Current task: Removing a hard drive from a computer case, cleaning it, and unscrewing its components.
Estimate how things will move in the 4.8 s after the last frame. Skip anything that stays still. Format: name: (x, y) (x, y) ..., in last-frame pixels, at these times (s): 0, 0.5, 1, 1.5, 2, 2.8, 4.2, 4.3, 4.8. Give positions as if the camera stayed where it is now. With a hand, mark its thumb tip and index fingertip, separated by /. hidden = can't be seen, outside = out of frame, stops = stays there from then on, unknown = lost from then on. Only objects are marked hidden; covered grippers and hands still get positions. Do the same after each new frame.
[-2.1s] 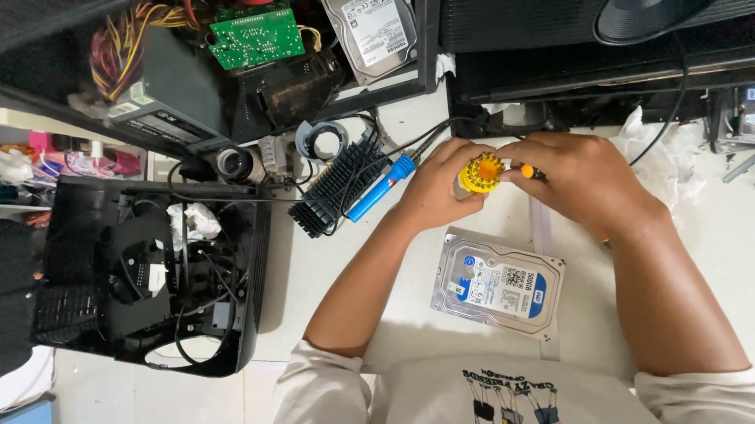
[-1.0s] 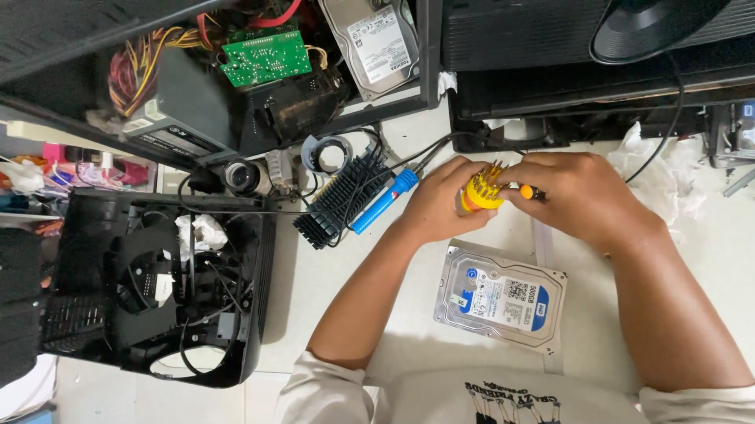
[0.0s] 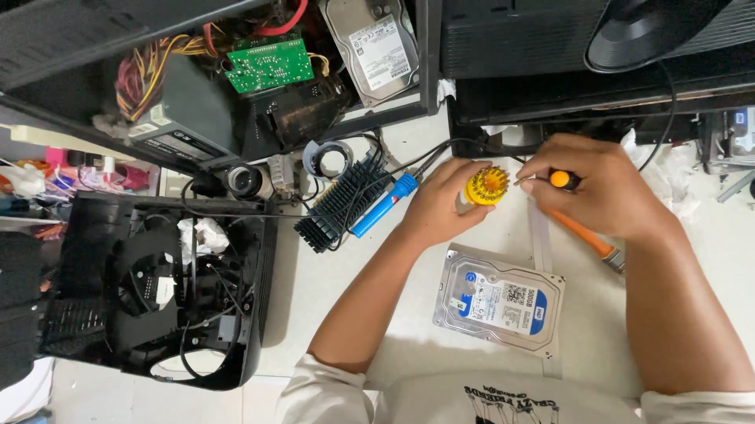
yellow screwdriver bit holder: (484, 188) (486, 173) stops
orange and black screwdriver: (564, 180) (579, 188) (651, 195) (603, 204) (591, 246) (640, 302) (565, 250) (561, 252) (541, 253)
small metal screwdriver bit: (524, 179) (531, 181) (510, 184) (512, 188) (505, 208) (549, 268) (512, 258) (510, 258) hidden
left hand: (487, 207)/(486, 163) (496, 191)/(478, 136) (497, 190)/(499, 182) (497, 190)/(500, 185) (491, 207)/(496, 200) (535, 267)/(530, 258) (440, 332)/(460, 230) (441, 330)/(460, 231) (440, 331)/(464, 236)
right hand: (530, 186)/(524, 173) (540, 192)/(537, 173) (588, 186)/(583, 161) (616, 221)/(604, 192) (611, 267)/(607, 243) (683, 321)/(671, 294) (555, 255)/(588, 232) (550, 257)/(581, 232) (522, 260)/(549, 230)

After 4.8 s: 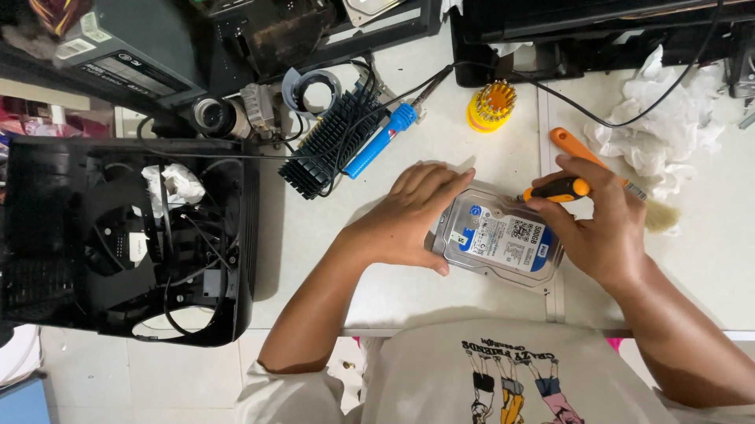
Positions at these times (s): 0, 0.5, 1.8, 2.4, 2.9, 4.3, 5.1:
orange and black screwdriver: (557, 190) (543, 188) (528, 203) (535, 201) (536, 199) (604, 188) (644, 228)
small metal screwdriver bit: hidden hidden hidden hidden hidden (537, 199) (582, 259)
left hand: (439, 276)/(468, 174) (438, 276)/(468, 176) (439, 273)/(470, 176) (438, 274)/(470, 177) (438, 273)/(470, 176) (428, 268)/(461, 167) (455, 263)/(486, 178)
right hand: (534, 199)/(570, 162) (524, 199)/(546, 167) (544, 219)/(525, 191) (529, 214)/(537, 186) (534, 215)/(535, 186) (636, 196)/(635, 172) (688, 243)/(662, 200)

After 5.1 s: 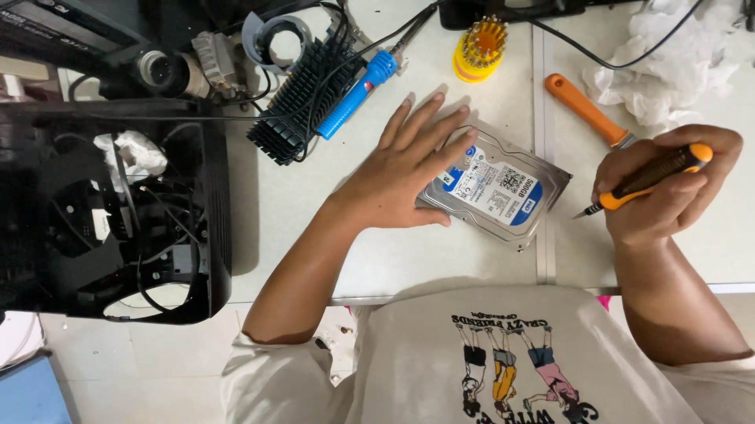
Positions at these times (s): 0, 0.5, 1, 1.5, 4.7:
orange and black screwdriver: (649, 177) (719, 170) (751, 176) (747, 174) (581, 154)
hard drive with blue and white label: (495, 186) (504, 189) (517, 194) (530, 200) (491, 138)
small metal screwdriver bit: (578, 216) (626, 207) (651, 205) (651, 206) (617, 177)
left hand: (445, 227)/(474, 132) (470, 238)/(517, 146) (453, 232)/(516, 124) (474, 229)/(520, 128) (453, 133)/(450, 122)
right hand: (698, 191)/(670, 144) outside/(751, 126) outside outside (676, 238)/(665, 218)

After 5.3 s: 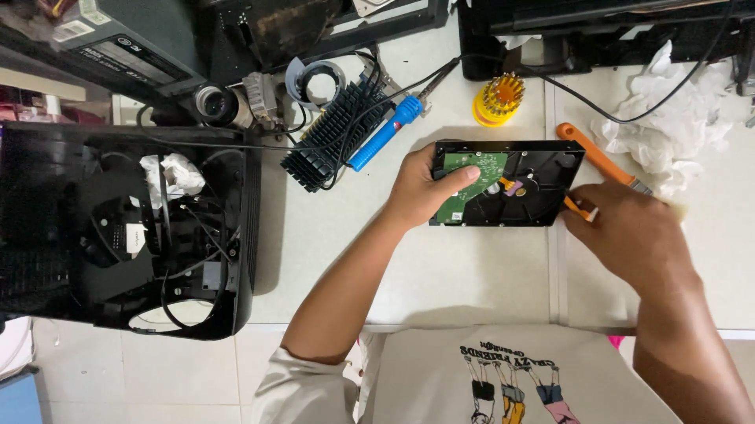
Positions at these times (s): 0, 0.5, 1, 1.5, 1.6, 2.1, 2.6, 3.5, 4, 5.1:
orange and black screwdriver: (573, 205) (649, 146) (620, 163) (634, 175) (642, 172) (602, 173) (635, 207) (612, 189) (536, 158) (491, 164)
hard drive with blue and white label: (505, 184) (517, 224) (511, 220) (511, 220) (511, 220) (511, 220) (511, 220) (511, 220) (498, 219) (494, 221)
small metal screwdriver bit: (596, 191) (572, 171) (538, 187) (553, 196) (555, 194) (546, 183) (539, 174) (529, 180) (484, 173) hidden
left hand: (470, 175)/(469, 164) (492, 197)/(475, 179) (531, 196)/(534, 173) (548, 203)/(547, 194) (541, 201)/(537, 192) (511, 105)/(520, 101) (520, 175)/(523, 170) (518, 187)/(527, 169) (462, 192)/(470, 163) (458, 198)/(467, 168)
right hand: (572, 211)/(582, 199) (638, 154)/(615, 141) (603, 181)/(605, 150) (615, 193)/(622, 168) (624, 187)/(628, 166) (571, 189)/(583, 172) (592, 220)/(626, 191) (583, 206)/(600, 174) (515, 170)/(519, 157) (466, 181)/(491, 164)

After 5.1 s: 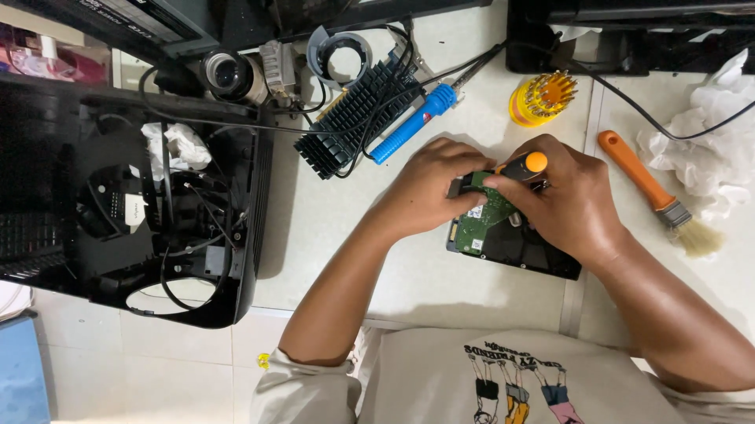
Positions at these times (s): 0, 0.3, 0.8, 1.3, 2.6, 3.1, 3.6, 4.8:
orange and black screwdriver: (521, 167) (516, 170) (517, 171) (551, 166) (634, 153) (599, 141) (616, 167) (552, 155)
hard drive with blue and white label: (514, 227) (514, 228) (513, 228) (514, 227) (532, 228) (528, 225) stops
small metal screwdriver bit: hidden hidden hidden (493, 175) (568, 122) hidden hidden hidden
left hand: (478, 199)/(491, 167) (477, 199)/(490, 167) (474, 203)/(487, 171) (483, 196)/(490, 168) (517, 162)/(519, 141) (517, 161)/(520, 143) (517, 160)/(521, 144) (500, 140)/(507, 116)
right hand: (490, 182)/(520, 166) (489, 183)/(517, 166) (503, 194)/(502, 175) (515, 190)/(524, 165) (580, 131)/(584, 117) (568, 122)/(564, 108) (583, 127)/(584, 115) (577, 118)/(564, 103)

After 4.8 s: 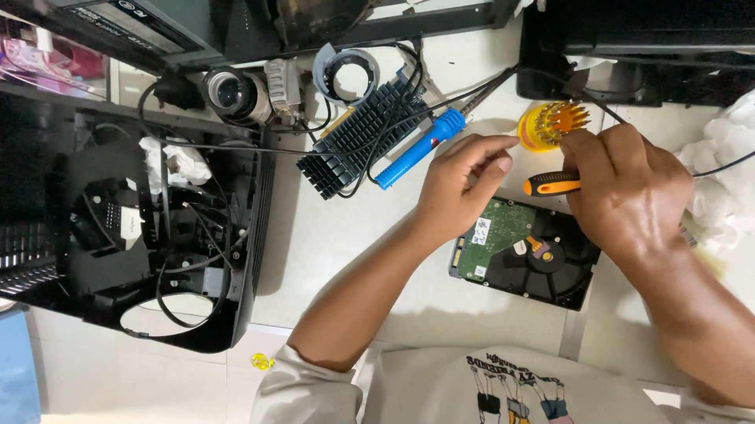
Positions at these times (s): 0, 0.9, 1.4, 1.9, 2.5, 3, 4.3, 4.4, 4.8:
orange and black screwdriver: (559, 183) (638, 238) (630, 221) (579, 217) (589, 231) (644, 190) (529, 194) (526, 191) (521, 199)
small metal screwdriver bit: hidden (535, 187) (538, 181) (512, 158) (523, 170) (548, 148) hidden hidden hidden
left hand: (507, 166)/(517, 142) (523, 195)/(532, 186) (523, 190)/(537, 170) (507, 161)/(508, 152) (511, 160)/(516, 154) (505, 155)/(533, 116) (483, 212)/(503, 191) stops
right hand: (586, 146)/(574, 131) (601, 206)/(586, 175) (581, 197)/(592, 189) (544, 217)/(567, 186) (550, 228)/(570, 204) (622, 194)/(649, 168) (501, 205)/(536, 171) (516, 198)/(523, 167) (509, 211)/(518, 181)

